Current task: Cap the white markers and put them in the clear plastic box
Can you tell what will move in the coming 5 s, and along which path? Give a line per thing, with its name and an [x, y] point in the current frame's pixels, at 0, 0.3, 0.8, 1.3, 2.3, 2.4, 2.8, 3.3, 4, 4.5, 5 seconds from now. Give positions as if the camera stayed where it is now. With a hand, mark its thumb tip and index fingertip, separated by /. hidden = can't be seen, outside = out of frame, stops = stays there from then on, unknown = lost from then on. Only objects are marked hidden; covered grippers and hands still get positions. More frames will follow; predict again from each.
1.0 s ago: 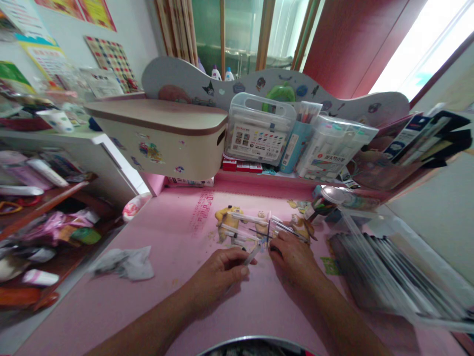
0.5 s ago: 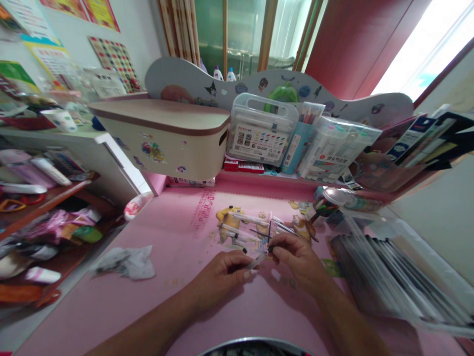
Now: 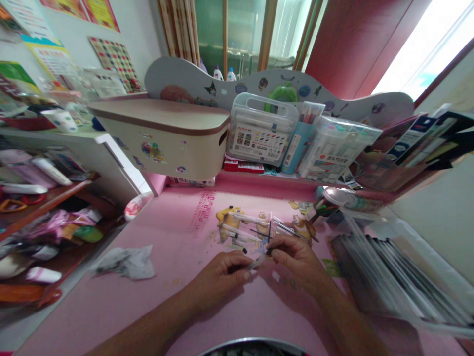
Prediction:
white marker with dark core: [249, 268] [250, 268] [250, 268] [253, 272] [251, 271] [251, 272] [251, 272] [252, 273] [239, 252] [230, 249] [238, 252]
left hand: [257, 277]/[261, 278] [256, 278]/[261, 278] [255, 277]/[261, 277] [255, 282]/[263, 264] [256, 278]/[260, 263] [256, 278]/[260, 264] [255, 278]/[260, 265] [253, 279]/[259, 264] [243, 253]/[243, 243] [237, 243]/[233, 230] [241, 249]/[236, 247]
right hand: [270, 255]/[267, 250] [269, 256]/[267, 252] [269, 256]/[267, 257] [269, 251]/[275, 271] [268, 255]/[266, 260] [268, 257]/[266, 262] [269, 255]/[267, 262] [267, 256]/[267, 268] [304, 223]/[301, 224] [284, 246]/[281, 248] [276, 247]/[273, 248]

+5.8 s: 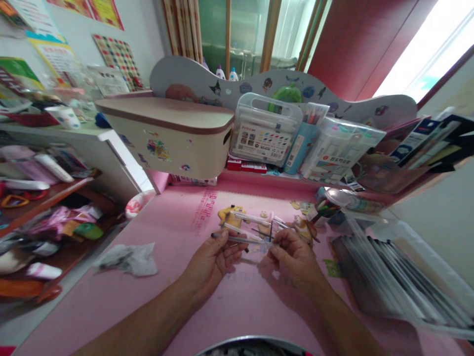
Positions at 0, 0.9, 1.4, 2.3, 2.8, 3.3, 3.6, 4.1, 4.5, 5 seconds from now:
white marker with dark core: [237, 239] [241, 244] [241, 248] [356, 254] [396, 265] hidden hidden hidden hidden hidden
thin black ink refill: [271, 230] [271, 230] [271, 230] [271, 230] [271, 230] [271, 230] [271, 230] [271, 230] [271, 230] [269, 241]
left hand: [229, 233]/[233, 235] [240, 240]/[239, 240] [242, 245]/[241, 246] [239, 241]/[242, 248] [243, 244]/[242, 248] [242, 245]/[240, 247] [241, 244]/[240, 247] [241, 245]/[239, 246] [246, 249]/[244, 248] [239, 237]/[241, 248]
right hand: [269, 246]/[275, 245] [264, 251]/[272, 250] [263, 258]/[267, 253] [348, 255]/[336, 250] [403, 271]/[415, 283] [342, 246]/[334, 247] [303, 235]/[295, 232] [303, 235]/[297, 234] [298, 237]/[290, 233] [274, 246]/[268, 248]

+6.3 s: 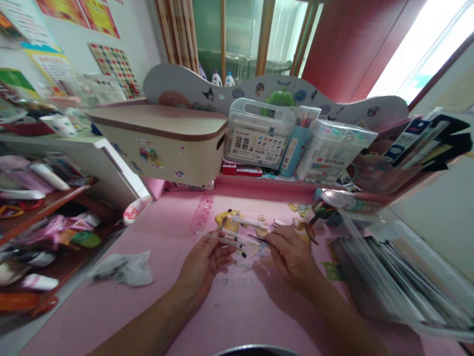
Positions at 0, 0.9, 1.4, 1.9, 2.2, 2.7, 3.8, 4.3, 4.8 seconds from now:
translucent white marker: [230, 243] [235, 252] [224, 241] [226, 245] [228, 244] [229, 244] [230, 247] stops
small black marker cap: [244, 254] [244, 254] [244, 254] [252, 252] [257, 250] [255, 248] [258, 250] stops
left hand: [219, 235]/[222, 236] [241, 250]/[240, 252] [220, 236]/[224, 236] [229, 243]/[226, 242] [231, 243]/[227, 241] [231, 244]/[228, 241] [234, 249]/[233, 245] stops
right hand: [273, 244]/[261, 241] [264, 255]/[258, 252] [246, 259]/[242, 264] [256, 254]/[248, 256] [258, 254]/[255, 251] [254, 253]/[255, 250] [258, 249]/[257, 250] unknown

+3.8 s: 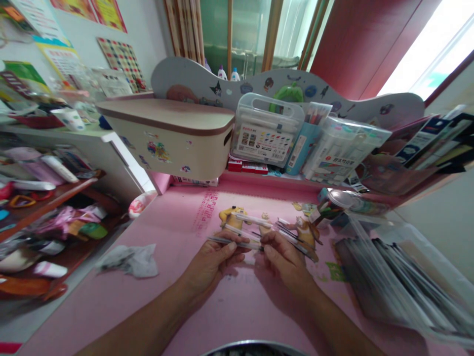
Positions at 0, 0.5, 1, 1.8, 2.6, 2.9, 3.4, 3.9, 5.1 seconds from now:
translucent white marker: [235, 243] [235, 243] [235, 244] [237, 246] [226, 245] [223, 249] [236, 263] [249, 260] [250, 262]
small black marker cap: [262, 247] [262, 248] [262, 249] [261, 254] [222, 274] [215, 276] [221, 294] hidden hidden
left hand: [239, 245]/[237, 242] [240, 244]/[237, 242] [240, 246]/[236, 243] [242, 247]/[238, 245] [232, 234]/[234, 234] [232, 235]/[234, 237] [245, 250]/[246, 253] [253, 262]/[256, 265] [252, 268]/[259, 278]

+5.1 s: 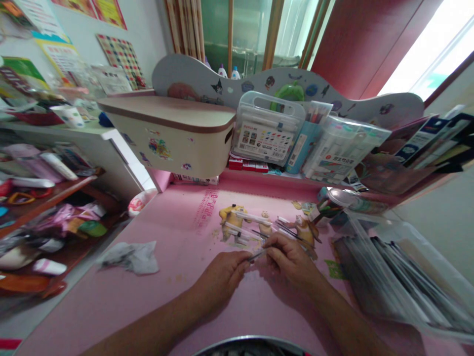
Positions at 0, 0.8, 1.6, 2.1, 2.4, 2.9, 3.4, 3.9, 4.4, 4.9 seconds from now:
translucent white marker: [250, 259] [255, 258] [412, 261] [404, 265] hidden hidden hidden hidden hidden hidden
translucent white marker barrel: [253, 218] [253, 218] [253, 218] [253, 218] [253, 218] [253, 218] [253, 218] [253, 218] [248, 225] [243, 233]
left hand: [252, 265]/[259, 275] [245, 262]/[249, 240] [240, 251]/[244, 235] [239, 252]/[244, 240] [239, 253]/[246, 243] [240, 254]/[246, 245] [242, 251]/[244, 244] [238, 242]/[236, 238] [232, 235]/[230, 234] [235, 237]/[231, 234]
right hand: [266, 251]/[265, 253] [276, 264]/[269, 270] [426, 267]/[431, 280] [420, 274]/[428, 293] [410, 277]/[418, 293] [414, 284]/[434, 299] [405, 268]/[394, 261] [295, 243]/[291, 241] unknown

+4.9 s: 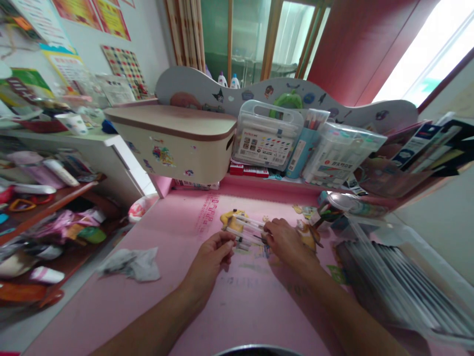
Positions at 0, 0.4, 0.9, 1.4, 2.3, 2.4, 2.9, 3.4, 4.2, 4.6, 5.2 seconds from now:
translucent white marker barrel: [246, 238] [241, 246] [229, 241] [234, 254] [256, 266] stops
thin black ink refill: [265, 240] [265, 240] [265, 240] [265, 241] [285, 230] [284, 230] [285, 235] [273, 246] hidden hidden hidden
left hand: [236, 243]/[233, 239] [235, 236]/[237, 243] [234, 236]/[235, 237] [242, 245]/[242, 247] [263, 274]/[265, 270] [262, 275]/[266, 271] [263, 276]/[267, 275] [259, 275]/[262, 275] [259, 275]/[262, 270] [262, 277]/[267, 274] [260, 277]/[263, 281]

